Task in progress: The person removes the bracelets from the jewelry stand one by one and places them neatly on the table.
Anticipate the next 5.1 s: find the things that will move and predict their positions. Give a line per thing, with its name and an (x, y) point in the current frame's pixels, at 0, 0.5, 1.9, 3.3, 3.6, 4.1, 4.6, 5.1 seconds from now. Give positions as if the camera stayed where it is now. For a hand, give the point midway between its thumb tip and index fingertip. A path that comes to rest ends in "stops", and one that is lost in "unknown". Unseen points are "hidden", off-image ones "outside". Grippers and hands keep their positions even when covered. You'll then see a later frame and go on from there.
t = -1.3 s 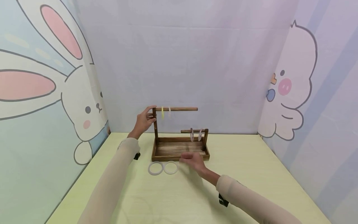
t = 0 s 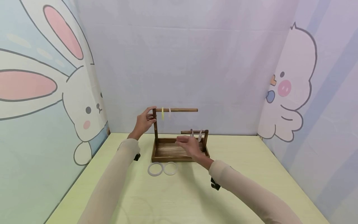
pale pink bangle: (170, 114) (170, 114) (170, 114) (169, 115) (170, 115) (174, 115) (180, 115) (185, 114)
right hand: (176, 142) (176, 135) (171, 121) (169, 117) (171, 116) (175, 116) (181, 116) (188, 116)

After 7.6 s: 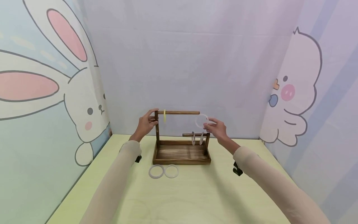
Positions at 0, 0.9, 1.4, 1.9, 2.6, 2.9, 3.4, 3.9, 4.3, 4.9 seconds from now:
pale pink bangle: (202, 121) (198, 131) (195, 137) (192, 142) (190, 152) (187, 157) (186, 166) (185, 168) (186, 169) (186, 171)
right hand: (206, 122) (202, 131) (200, 137) (198, 144) (195, 154) (193, 158) (190, 166) (190, 169) (191, 171) (193, 172)

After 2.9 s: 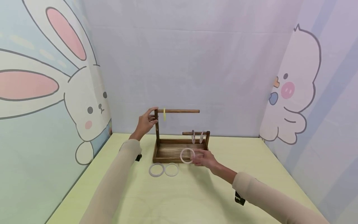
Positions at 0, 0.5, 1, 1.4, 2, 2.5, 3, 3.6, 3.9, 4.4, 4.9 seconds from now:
pale pink bangle: (187, 156) (186, 164) (186, 166) (186, 168) stops
right hand: (193, 156) (191, 164) (190, 167) (191, 169) (193, 170) (193, 171) (193, 171) (194, 171) (194, 171) (194, 167) (187, 155)

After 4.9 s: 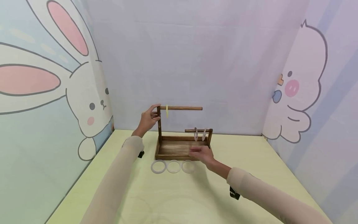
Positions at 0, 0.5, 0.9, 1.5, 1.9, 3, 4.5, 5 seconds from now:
right hand: (189, 153) (181, 142) (177, 135) (174, 127) (171, 123) (166, 116) (170, 114) (175, 114)

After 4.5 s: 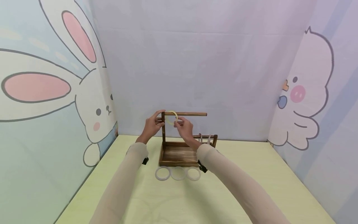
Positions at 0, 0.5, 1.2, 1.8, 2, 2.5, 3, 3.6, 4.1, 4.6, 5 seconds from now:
yellow bangle: (172, 118) (178, 118) (185, 118) (190, 118) (192, 119) (196, 119) (201, 119) (205, 119) (208, 119) (211, 121) (213, 123)
right hand: (174, 120) (180, 120) (187, 120) (193, 121) (195, 121) (200, 122) (205, 122) (208, 122) (213, 122) (216, 124) (217, 125)

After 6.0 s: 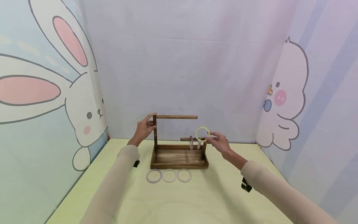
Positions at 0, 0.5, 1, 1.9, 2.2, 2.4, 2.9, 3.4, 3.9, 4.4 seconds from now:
yellow bangle: (202, 134) (200, 141) (198, 152) (197, 172) (198, 173) stops
right hand: (208, 136) (207, 144) (205, 155) (203, 174) (203, 176) (204, 176) (204, 177) (206, 177) stops

